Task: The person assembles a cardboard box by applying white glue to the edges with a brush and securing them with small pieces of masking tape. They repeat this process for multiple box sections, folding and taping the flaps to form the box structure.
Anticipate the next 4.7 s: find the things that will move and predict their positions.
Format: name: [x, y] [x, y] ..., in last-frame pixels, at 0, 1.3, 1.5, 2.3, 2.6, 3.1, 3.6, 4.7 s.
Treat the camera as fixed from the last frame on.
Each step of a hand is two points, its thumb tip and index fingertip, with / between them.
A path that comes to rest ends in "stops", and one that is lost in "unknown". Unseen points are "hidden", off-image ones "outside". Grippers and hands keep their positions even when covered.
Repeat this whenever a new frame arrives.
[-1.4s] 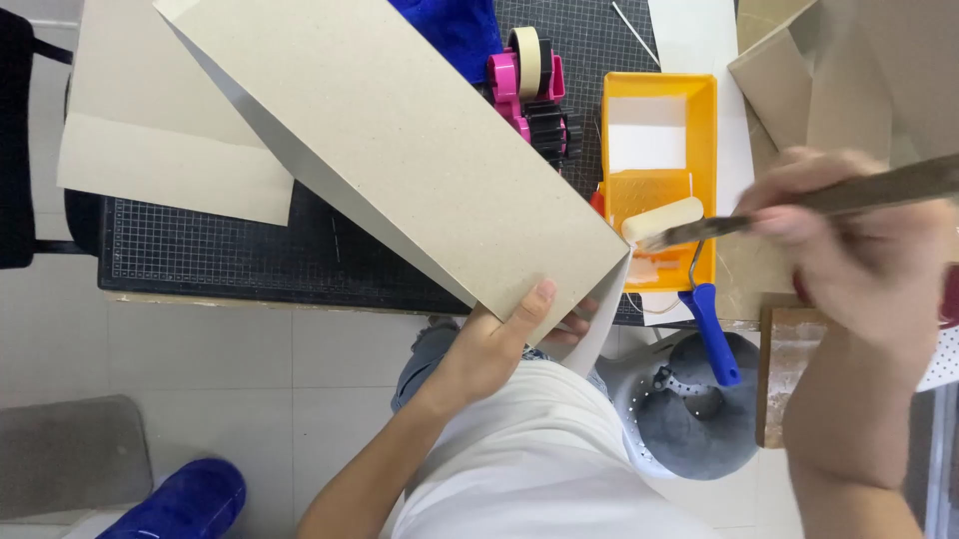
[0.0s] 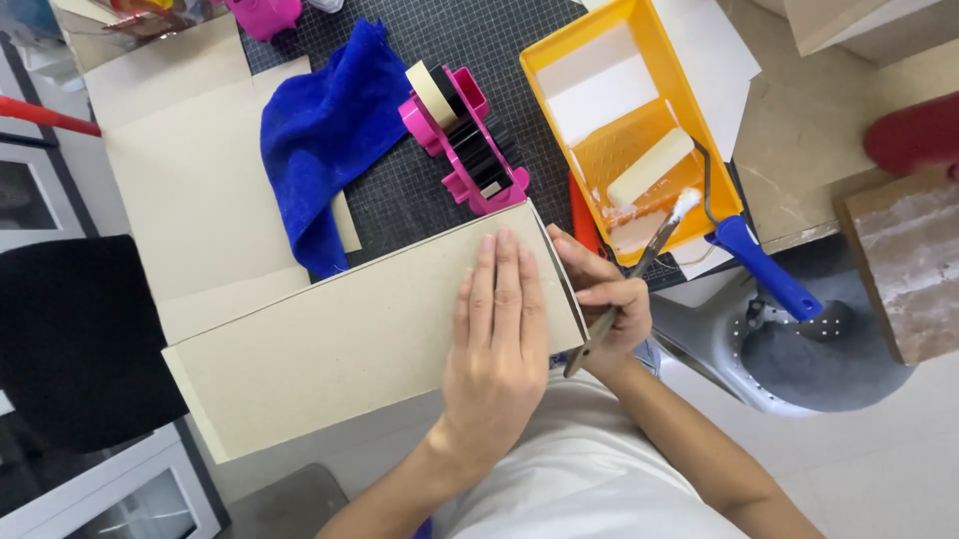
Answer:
cardboard box: [375, 332] [402, 309] [403, 311] [413, 308] stops
left hand: [525, 311]/[528, 251] [502, 325]/[519, 248] [500, 326]/[521, 248] [501, 324]/[525, 249] [494, 328]/[527, 247] [494, 339]/[529, 247] [501, 328]/[528, 251] [594, 332]/[552, 273]
right hand: [568, 323]/[585, 300] [597, 320]/[570, 309] [590, 320]/[569, 311] [605, 319]/[576, 307] [606, 317]/[579, 308] [587, 317]/[577, 304] [595, 311]/[576, 307] [590, 327]/[577, 308]

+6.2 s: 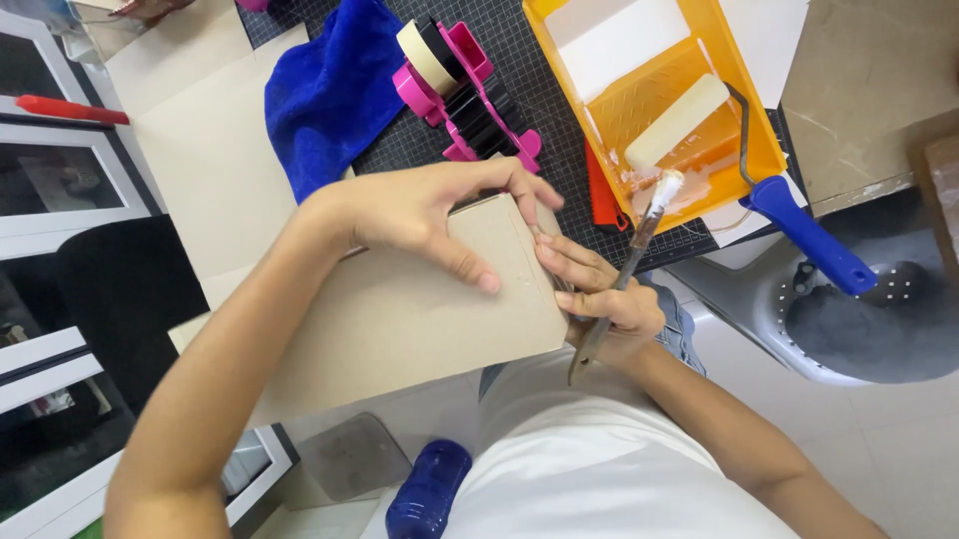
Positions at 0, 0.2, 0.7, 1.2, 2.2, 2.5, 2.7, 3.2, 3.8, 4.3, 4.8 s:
glue brush: [622, 279] [654, 260] [679, 230] [676, 270] [641, 296] [643, 300] [641, 306] [677, 300] [702, 310] [677, 241] [683, 241]
right hand: [554, 325]/[559, 302] [674, 355]/[621, 277] [722, 210]/[655, 237] [704, 254]/[649, 279] [568, 347]/[605, 341] [561, 341]/[604, 343] [563, 344]/[600, 345] [790, 274]/[671, 300] [763, 286]/[678, 320] [728, 217]/[650, 251] [718, 213]/[647, 258]

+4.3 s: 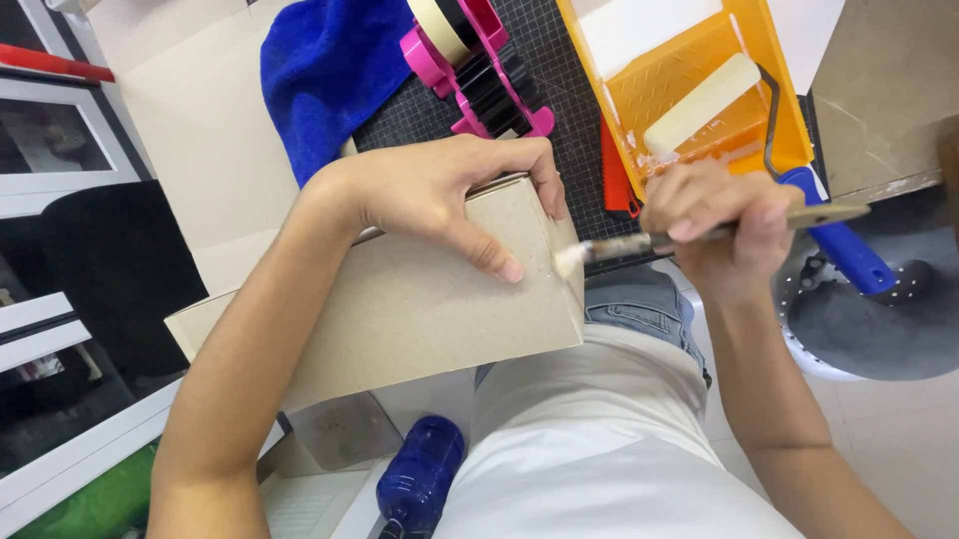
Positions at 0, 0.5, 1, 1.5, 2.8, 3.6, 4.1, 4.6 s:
cardboard box: [387, 293] [384, 293] [383, 296] [385, 298] [377, 306] [373, 302] [367, 309] [348, 328]
glue brush: [712, 232] [716, 231] [701, 200] [689, 138] [693, 178] [757, 343] [775, 350] [690, 181]
left hand: [515, 280]/[552, 219] [512, 279]/[548, 216] [512, 280]/[551, 219] [514, 281]/[552, 218] [510, 288]/[543, 222] [509, 286]/[545, 219] [508, 286]/[542, 222] [509, 301]/[547, 230]
right hand: [771, 208]/[680, 242] [762, 203]/[677, 249] [754, 161]/[672, 213] [739, 91]/[647, 132] [700, 96]/[651, 163] [747, 314]/[706, 342] [758, 311]/[719, 345] [750, 193]/[706, 150]

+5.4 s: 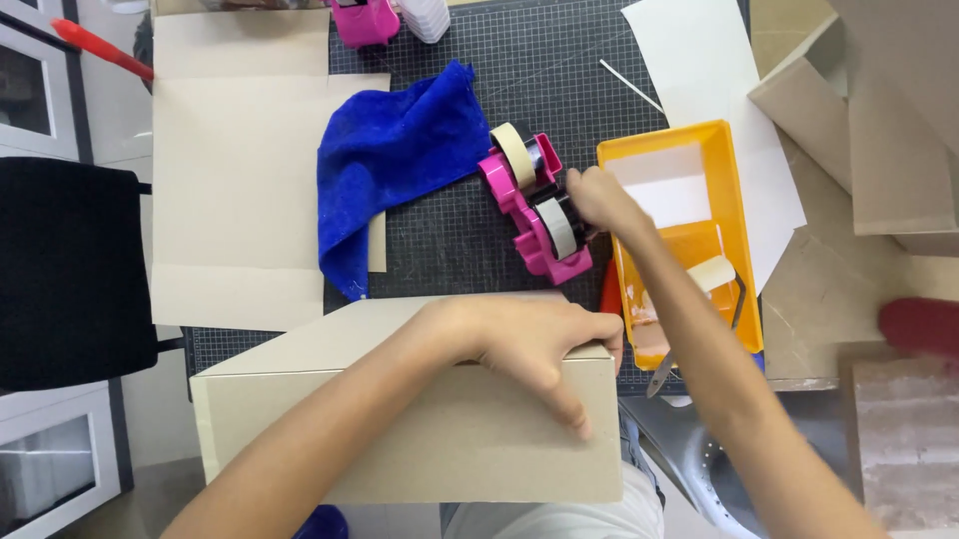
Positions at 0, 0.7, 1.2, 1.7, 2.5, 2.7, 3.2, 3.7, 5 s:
cardboard box: [408, 419] [399, 411] [389, 416] [403, 418] stops
piece of masking tape: hidden hidden [647, 301] [630, 396] [628, 391] [628, 391] [628, 392] [629, 389] [621, 384]
left hand: [581, 432]/[607, 373] [571, 423]/[599, 361] [568, 435]/[612, 356] [588, 441]/[595, 369] [589, 435]/[607, 367] [588, 434]/[607, 370] [591, 436]/[607, 368] [592, 434]/[608, 366] [585, 435]/[639, 351]
right hand: [573, 172]/[577, 198] [553, 201]/[557, 196] [657, 299]/[668, 317] [641, 392]/[651, 405] [637, 385]/[649, 395] [635, 384]/[649, 397] [629, 388]/[648, 395] [626, 385]/[648, 389] [605, 419]/[597, 352]

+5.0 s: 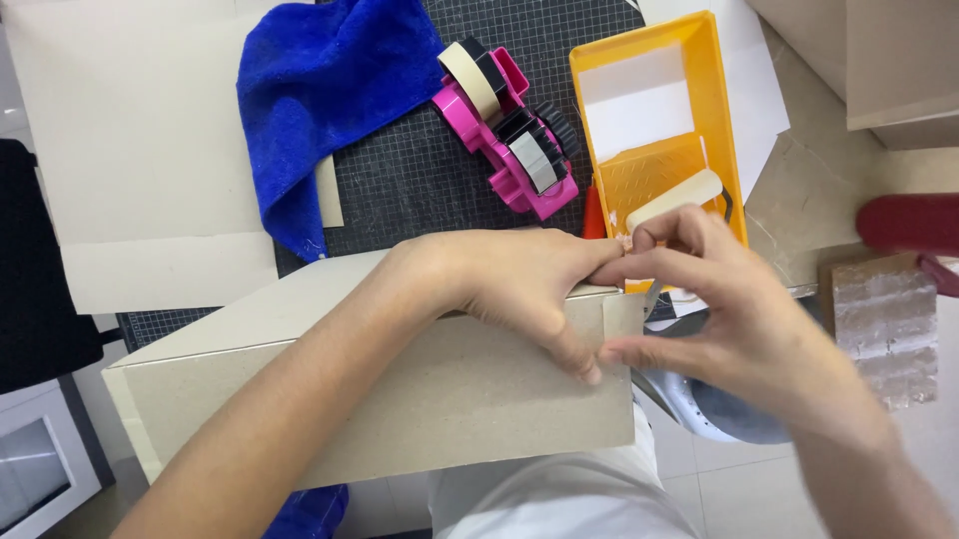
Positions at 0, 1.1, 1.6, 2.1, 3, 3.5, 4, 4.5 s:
cardboard box: [378, 383] [374, 379] [382, 382] [390, 368] [401, 364] [408, 377] [422, 378] [412, 371]
piece of masking tape: [623, 317] [623, 309] [623, 309] [618, 301] [604, 306] stops
left hand: [592, 381]/[638, 279] [598, 367]/[609, 302] [597, 372]/[607, 306] [595, 363]/[603, 285] [616, 367]/[638, 232] [615, 369]/[632, 238] [619, 364]/[631, 231] [635, 301]/[629, 229]
right hand: [608, 359]/[594, 285] [599, 281]/[613, 283] [618, 238]/[605, 265] [621, 281]/[609, 312] [617, 278]/[614, 261] [617, 277]/[575, 265] [640, 271]/[576, 254] [625, 277]/[586, 252]

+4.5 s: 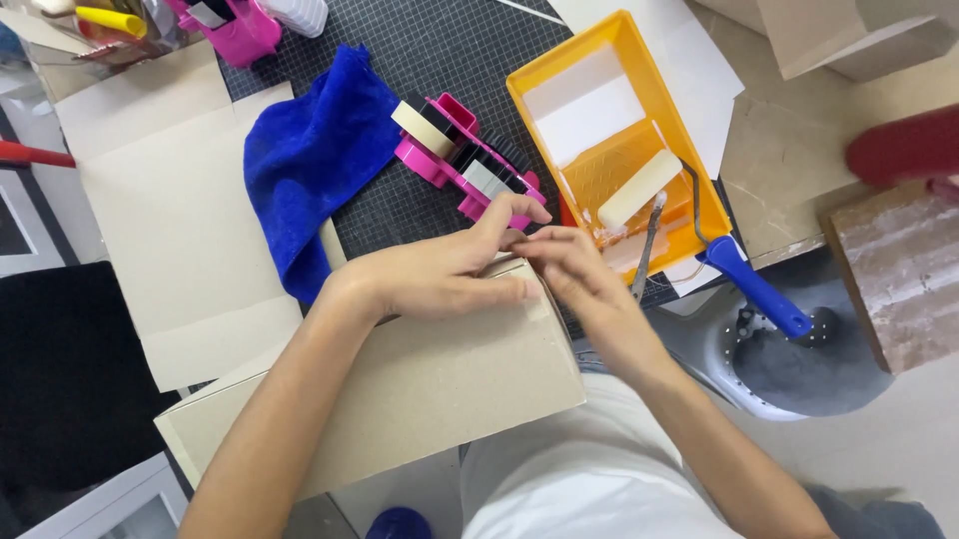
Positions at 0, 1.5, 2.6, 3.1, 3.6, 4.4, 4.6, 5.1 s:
cardboard box: [375, 382] [340, 404] [342, 401] [337, 402] [337, 396] [340, 394] [341, 396] [348, 394]
piece of masking tape: hidden [577, 399] [576, 397] [573, 390] [556, 393] [568, 383] [558, 387] [564, 375]
left hand: [542, 287]/[547, 226] [551, 425]/[535, 419] [558, 421]/[538, 424] [537, 421]/[552, 431] [539, 420]/[551, 431] [538, 407]/[551, 421] [537, 409]/[550, 422] [543, 407]/[522, 467]
right hand: [550, 268]/[518, 254] [585, 399]/[589, 392] [581, 403]/[590, 393] [579, 398]/[588, 392] [628, 345]/[590, 350] [559, 364]/[582, 367] [547, 388]/[560, 279] [558, 406]/[518, 270]

